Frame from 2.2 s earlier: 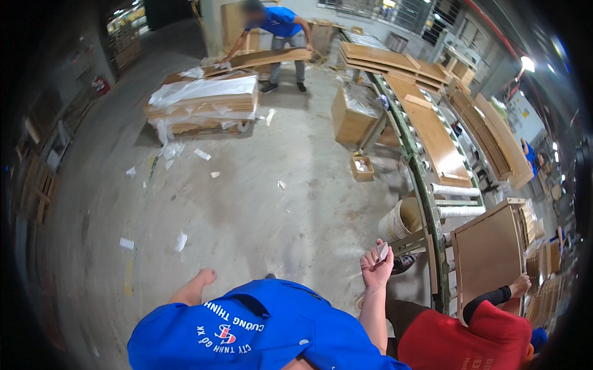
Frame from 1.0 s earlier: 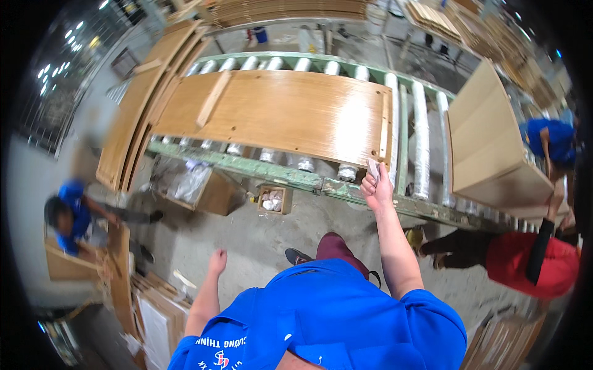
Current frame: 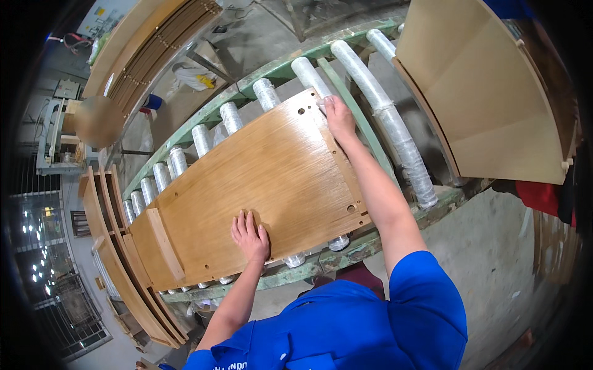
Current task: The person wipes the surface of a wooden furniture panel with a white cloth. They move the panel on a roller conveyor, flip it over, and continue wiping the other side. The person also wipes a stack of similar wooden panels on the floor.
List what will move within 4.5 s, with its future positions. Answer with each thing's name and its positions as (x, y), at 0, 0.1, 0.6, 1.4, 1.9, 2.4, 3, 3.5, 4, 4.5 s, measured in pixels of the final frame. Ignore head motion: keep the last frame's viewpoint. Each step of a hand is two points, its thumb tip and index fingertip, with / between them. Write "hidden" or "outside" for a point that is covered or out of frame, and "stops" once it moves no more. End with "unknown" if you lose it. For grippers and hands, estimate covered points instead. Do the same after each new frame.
small folded white cloth: (322, 105) (319, 103) (324, 116) (366, 201) (358, 137) (318, 103) (343, 145) (325, 93) (318, 87) (335, 112)
right hand: (326, 98)/(328, 98) (320, 100)/(325, 102) (323, 116)/(329, 119) (368, 202)/(372, 204) (362, 136)/(355, 130) (317, 104)/(322, 106) (342, 145)/(345, 147) (325, 88)/(326, 87) (315, 86)/(322, 87) (332, 111)/(337, 111)

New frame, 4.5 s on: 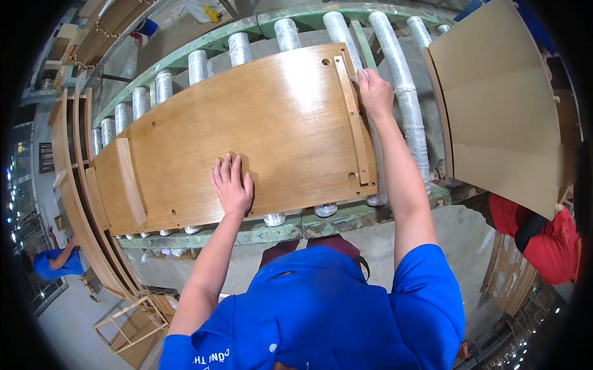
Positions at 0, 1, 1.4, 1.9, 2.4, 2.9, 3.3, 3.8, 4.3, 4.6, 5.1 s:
small folded white cloth: (361, 75) (375, 129) (383, 173) (385, 179) (272, 143) (157, 135) (147, 124) (153, 174) (170, 222) (170, 178) (157, 117)
right hand: (360, 73)/(363, 75) (375, 128)/(378, 132) (382, 172)/(383, 171) (385, 178)/(387, 175) (281, 142)/(273, 144) (154, 129)/(157, 128) (143, 124)/(150, 120) (151, 173)/(156, 171) (168, 221)/(170, 215) (167, 178)/(167, 169) (151, 114)/(161, 112)

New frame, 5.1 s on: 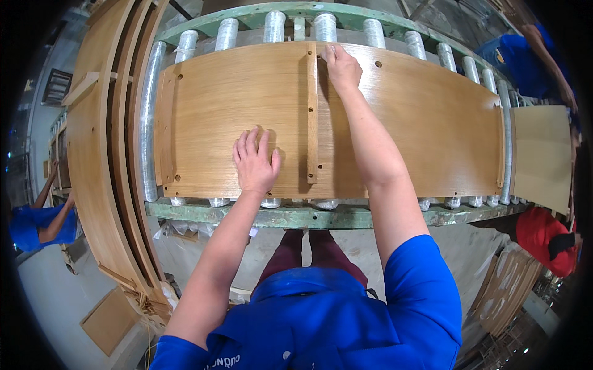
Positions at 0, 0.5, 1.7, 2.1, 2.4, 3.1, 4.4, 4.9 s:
small folded white cloth: (327, 54) (323, 61) (333, 164) (344, 192) (249, 159) (162, 167) (174, 60) (176, 65)
right hand: (327, 46)/(330, 52) (325, 56)/(330, 64) (330, 163)/(333, 165) (348, 182)/(340, 183) (249, 154)/(236, 149) (159, 169)/(164, 162) (167, 64)/(177, 55) (168, 66)/(178, 57)

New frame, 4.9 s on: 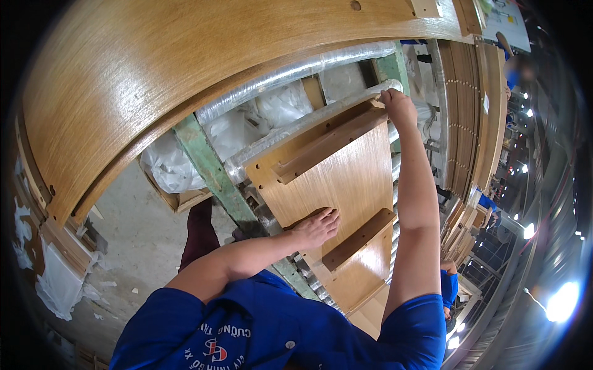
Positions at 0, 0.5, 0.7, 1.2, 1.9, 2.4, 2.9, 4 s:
small folded white cloth: (380, 97) (360, 106) (345, 114) (334, 116) (274, 151) (262, 161) (264, 169) (278, 198)
left hand: (329, 234)/(338, 223) (330, 233)/(339, 222) (330, 233)/(338, 222) (331, 232)/(339, 221) (332, 231)/(339, 223) (331, 231)/(335, 222) (269, 265)/(274, 262) (244, 256)/(247, 251)
right hand: (383, 91)/(387, 96) (360, 103)/(365, 108) (345, 111)/(352, 114) (332, 115)/(343, 119) (272, 150)/(283, 148) (261, 160)/(271, 157) (264, 171)/(268, 162) (282, 202)/(283, 196)

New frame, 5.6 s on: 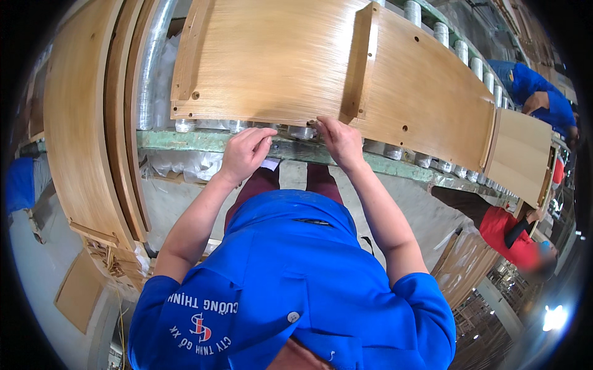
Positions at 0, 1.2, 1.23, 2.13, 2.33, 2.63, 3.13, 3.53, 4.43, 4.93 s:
small folded white cloth: (318, 125) (400, 147) (400, 147) (449, 163) (448, 162) (457, 165) (473, 173) (473, 173) (429, 158) (330, 207)
left hand: (269, 138)/(273, 133) (318, 59)/(316, 40) (318, 59)/(316, 40) (304, 56)/(299, 37) (300, 56)/(297, 36) (298, 55)/(292, 37) (298, 52)/(295, 34) (301, 53)/(298, 34) (362, 135)/(356, 124) (324, 230)/(320, 217)
right hand: (320, 125)/(323, 121) (404, 145)/(405, 144) (404, 145)/(405, 143) (453, 162)/(451, 161) (453, 161)/(450, 161) (461, 165)/(458, 164) (477, 173)/(475, 171) (478, 172)/(476, 171) (431, 161)/(429, 145) (335, 219)/(328, 197)

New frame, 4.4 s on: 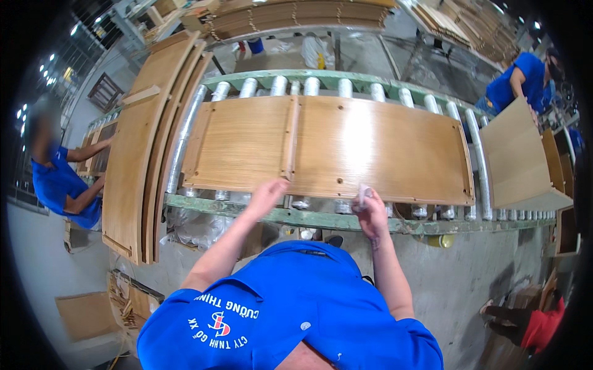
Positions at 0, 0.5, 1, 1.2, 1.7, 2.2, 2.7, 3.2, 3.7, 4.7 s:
small folded white cloth: (362, 196) (249, 235) (284, 281) (317, 311) (333, 323) (307, 362) outside outside outside outside
left hand: (282, 188)/(284, 184) (249, 256)/(251, 250) (272, 292)/(281, 292) (307, 317)/(315, 317) (324, 331)/(322, 328) (298, 365)/(306, 364) outside outside outside outside
right hand: (363, 198)/(360, 185) (252, 243)/(247, 226) (286, 289)/(281, 283) (320, 317)/(315, 310) (334, 333)/(328, 329) (309, 366)/(307, 359) outside outside outside outside

